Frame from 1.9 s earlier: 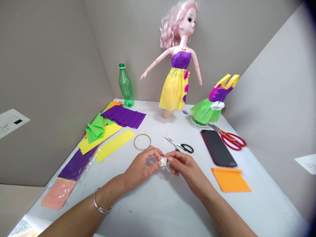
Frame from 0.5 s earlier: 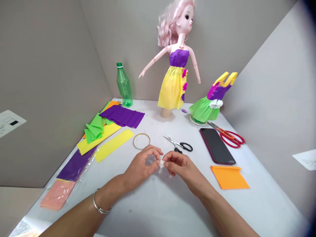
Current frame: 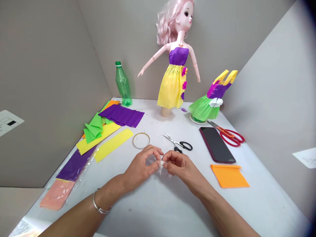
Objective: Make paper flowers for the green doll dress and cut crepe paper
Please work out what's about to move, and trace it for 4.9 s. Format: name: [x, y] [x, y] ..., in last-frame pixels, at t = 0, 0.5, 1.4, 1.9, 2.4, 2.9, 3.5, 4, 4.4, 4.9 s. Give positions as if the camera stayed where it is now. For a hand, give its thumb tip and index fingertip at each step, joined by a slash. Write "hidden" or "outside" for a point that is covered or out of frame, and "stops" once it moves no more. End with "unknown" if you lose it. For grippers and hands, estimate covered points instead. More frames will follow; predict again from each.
small white pleated paper flower: [161, 164] [163, 165] [161, 164] [163, 162] [163, 158] [168, 152] [166, 151] [165, 152] [161, 152] [161, 154]
left hand: [162, 162]/[160, 163] [162, 162]/[160, 163] [160, 162]/[160, 163] [161, 163]/[162, 164] [160, 156]/[157, 155] [162, 158]/[160, 159] [159, 153]/[158, 154] [158, 151]/[156, 154] stops
right hand: [163, 162]/[164, 164] [164, 162]/[164, 165] [163, 162]/[164, 164] [164, 159]/[166, 163] [168, 155]/[168, 159] [172, 151]/[172, 154] [169, 153]/[170, 155] [167, 154]/[168, 157] [167, 157]/[166, 155] [166, 157]/[166, 157]

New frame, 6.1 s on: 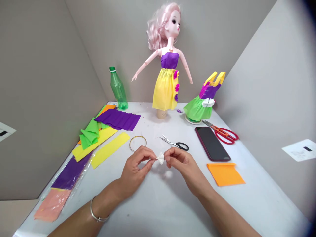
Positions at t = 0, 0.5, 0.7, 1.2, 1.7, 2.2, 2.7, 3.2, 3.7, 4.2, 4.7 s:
small white pleated paper flower: [159, 158] [161, 161] [158, 157] [159, 159] [157, 156] [158, 159] [155, 156] [158, 159] [156, 161] [155, 164] [157, 168]
left hand: [154, 160]/[156, 161] [155, 161]/[157, 163] [154, 157]/[153, 158] [153, 160]/[156, 162] [152, 156]/[152, 158] [154, 158]/[154, 158] [150, 156]/[151, 156] [153, 160]/[156, 152] [157, 161]/[156, 151] [157, 159]/[156, 153] [156, 166]/[159, 153]
right hand: [166, 158]/[166, 160] [166, 160]/[167, 161] [169, 156]/[170, 158] [164, 161]/[165, 163] [167, 158]/[170, 160] [167, 161]/[162, 162] [170, 161]/[165, 162] [167, 162]/[161, 161] [161, 162]/[157, 162] [158, 160]/[157, 165] [157, 163]/[157, 163]

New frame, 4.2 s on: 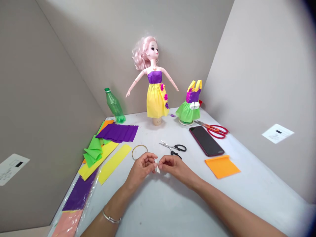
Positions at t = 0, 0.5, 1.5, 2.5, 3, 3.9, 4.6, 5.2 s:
left hand: [159, 163]/[157, 158] [160, 171]/[161, 158] [159, 163]/[159, 159] [161, 170]/[160, 166] [162, 170]/[161, 165] [160, 166]/[159, 164] [161, 167]/[159, 166] [161, 167]/[159, 168]
right hand: [160, 165]/[160, 169] [159, 167]/[159, 168] [161, 163]/[160, 161] [161, 166]/[160, 167] [161, 168]/[160, 166] stops

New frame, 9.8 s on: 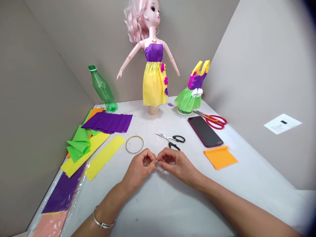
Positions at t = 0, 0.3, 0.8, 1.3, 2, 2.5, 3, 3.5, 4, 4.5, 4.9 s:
small white pleated paper flower: [157, 165] [158, 165] [158, 166] [158, 165] [158, 165] [158, 164] [158, 165] [158, 166] [157, 161] [157, 157] [157, 156]
left hand: [158, 163]/[154, 163] [158, 164]/[154, 163] [158, 163]/[154, 164] [158, 163]/[155, 164] [157, 162]/[154, 163] [157, 161]/[154, 163] [158, 161]/[154, 162] [158, 162]/[154, 163] [155, 157]/[152, 158] [153, 154]/[152, 156] [154, 153]/[151, 155]
right hand: [159, 163]/[158, 163] [159, 163]/[158, 164] [159, 164]/[159, 165] [159, 164]/[159, 164] [159, 164]/[159, 164] [160, 164]/[159, 164] [160, 164]/[160, 165] [160, 165]/[160, 166] [164, 159]/[164, 159] stops

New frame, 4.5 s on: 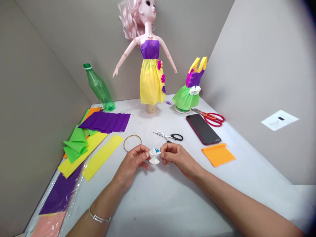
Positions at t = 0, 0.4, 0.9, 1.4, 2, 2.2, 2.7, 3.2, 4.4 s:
small white pleated paper flower: [155, 156] [154, 155] [153, 155] [155, 159] [155, 161] [155, 161] [154, 161] [154, 162] [154, 157]
left hand: [151, 153]/[149, 155] [151, 152]/[149, 154] [151, 151]/[148, 154] [149, 158]/[150, 160] [147, 160]/[149, 161] [147, 159]/[148, 161] [147, 160]/[148, 161] [148, 160]/[149, 161] [149, 154]/[148, 156]

